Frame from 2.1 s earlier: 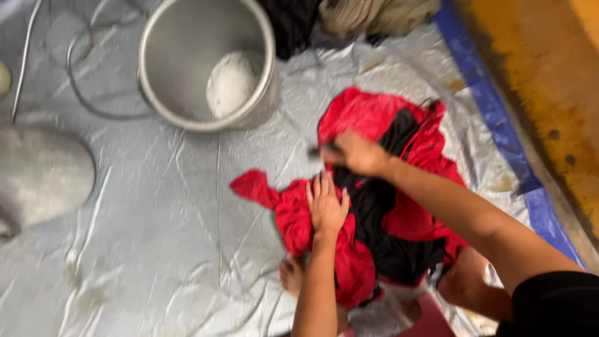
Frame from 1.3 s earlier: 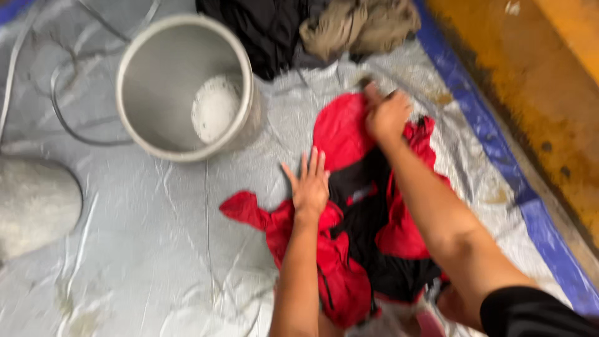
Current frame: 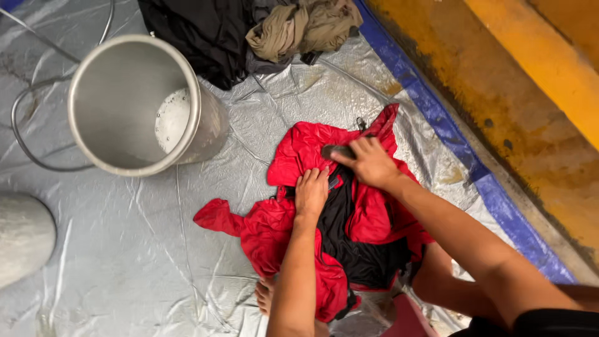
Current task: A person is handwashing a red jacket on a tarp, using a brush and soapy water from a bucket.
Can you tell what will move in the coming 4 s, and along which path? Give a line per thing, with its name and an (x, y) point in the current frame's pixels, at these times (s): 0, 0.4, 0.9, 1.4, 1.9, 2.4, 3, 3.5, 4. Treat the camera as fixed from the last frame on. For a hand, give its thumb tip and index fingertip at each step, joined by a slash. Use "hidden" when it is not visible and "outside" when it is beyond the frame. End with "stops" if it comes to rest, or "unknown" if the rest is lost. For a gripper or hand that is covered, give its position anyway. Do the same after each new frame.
red jacket with black lining: (335, 213) (333, 218) (329, 213) (328, 215) (319, 218) (303, 223) (304, 227) (313, 222) (310, 224)
dark scrub brush: (339, 152) (375, 118) (403, 120) (403, 120) (406, 118) (317, 151) (332, 128) (318, 145) (288, 168)
left hand: (329, 179)/(330, 170) (329, 170)/(326, 170) (325, 158)/(326, 151) (314, 160)/(315, 151) (306, 171)/(301, 161) (311, 164)/(305, 149) (284, 161)/(288, 165) (303, 177)/(290, 158) (312, 190)/(296, 169)
right hand: (348, 167)/(328, 161) (373, 133)/(376, 120) (356, 149)/(351, 130) (344, 144)/(346, 143) (403, 127)/(420, 105) (324, 166)/(325, 140) (336, 138)/(347, 117) (322, 148)/(328, 148) (302, 175)/(289, 170)

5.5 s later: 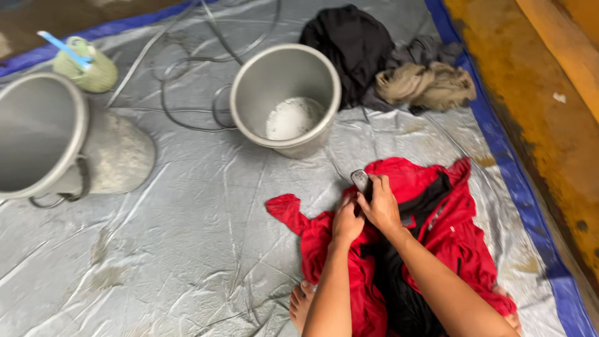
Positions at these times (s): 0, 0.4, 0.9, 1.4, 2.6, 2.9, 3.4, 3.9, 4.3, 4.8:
red jacket with black lining: (398, 251) (398, 251) (398, 251) (398, 251) (398, 251) (398, 251) (400, 238) (399, 240) (396, 244) (395, 245)
dark scrub brush: (362, 183) (312, 162) (325, 178) (354, 160) (380, 165) (402, 168) (415, 170) (417, 172) (397, 182) (407, 178)
grey plastic bucket with suds: (285, 100) (285, 104) (300, 103) (330, 135) (301, 110) stops
left hand: (369, 210)/(362, 197) (330, 185)/(327, 177) (303, 156)/(305, 164) (332, 190)/(318, 182) (313, 154)/(304, 155) (384, 193)/(373, 180) (397, 223)/(380, 202) (397, 226)/(380, 203) (393, 230)/(377, 205) (394, 232)/(378, 206)
right hand: (356, 198)/(368, 176) (318, 184)/(319, 160) (331, 200)/(328, 177) (356, 175)/(353, 155) (378, 177)/(377, 159) (389, 177)/(393, 156) (405, 173)/(424, 167) (402, 176)/(423, 173) (387, 185)/(388, 177) (397, 184)/(403, 164)

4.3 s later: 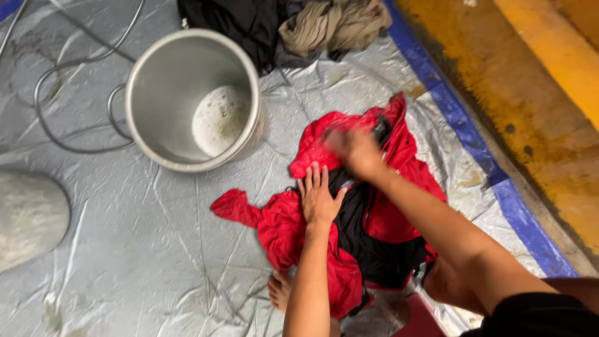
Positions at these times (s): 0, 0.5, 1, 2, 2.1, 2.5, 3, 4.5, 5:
dark scrub brush: (338, 142) (347, 134) (343, 131) (334, 132) (323, 149) (335, 125) (351, 116) (348, 151) (370, 122)
left hand: (346, 192)/(326, 171) (348, 194)/(327, 171) (343, 194)/(326, 168) (341, 191)/(322, 160) (337, 198)/(322, 163) (328, 207)/(320, 172) (311, 203)/(304, 182) (328, 157)/(327, 152) (326, 154)/(330, 149)
right hand: (328, 149)/(328, 139) (339, 143)/(339, 121) (331, 136)/(341, 131) (337, 143)/(330, 132) (326, 159)/(318, 152) (328, 137)/(334, 124) (347, 129)/(357, 104) (358, 158)/(349, 147) (361, 143)/(362, 125)

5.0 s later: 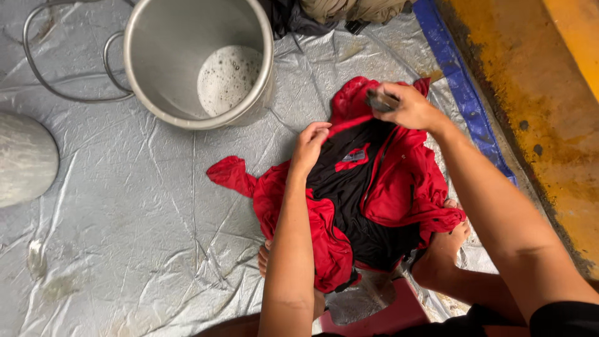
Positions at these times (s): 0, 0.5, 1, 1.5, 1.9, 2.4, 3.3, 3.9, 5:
dark scrub brush: (382, 101) (356, 132) (373, 125) (362, 134) (326, 156) (341, 138) (312, 160) (306, 166) (398, 117)
left hand: (331, 130)/(335, 125) (334, 158)/(332, 156) (328, 167)/(323, 163) (320, 169)/(314, 166) (313, 165)/(315, 162) (327, 176)/(314, 159) (313, 187)/(303, 173) (312, 190)/(305, 176) (359, 154)/(363, 122)
right hand: (369, 123)/(372, 103) (357, 145)/(360, 116) (364, 139)/(363, 118) (355, 145)/(345, 131) (315, 160)/(314, 147) (337, 155)/(329, 142) (308, 165)/(304, 160) (309, 186)/(295, 178) (390, 140)/(402, 115)

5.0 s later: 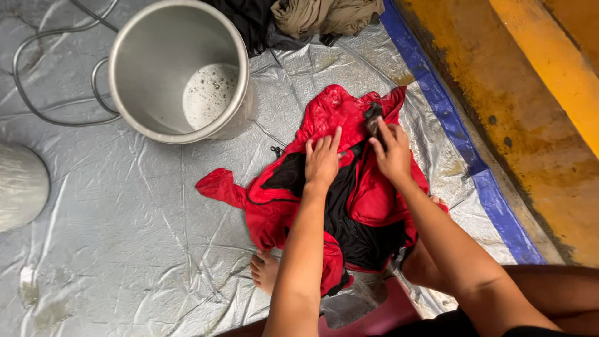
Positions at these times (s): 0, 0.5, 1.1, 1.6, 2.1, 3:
dark scrub brush: (374, 119) (381, 117) (316, 151) (352, 100) (349, 101) (375, 99)
left hand: (342, 157)/(342, 126) (263, 181)/(256, 163) (330, 189)/(318, 167) (331, 191)/(319, 163) stops
right hand: (369, 141)/(377, 117) (375, 124)/(387, 105) (311, 158)/(311, 151) (343, 111)/(339, 90) (339, 113)/(336, 106) (366, 104)/(378, 85)

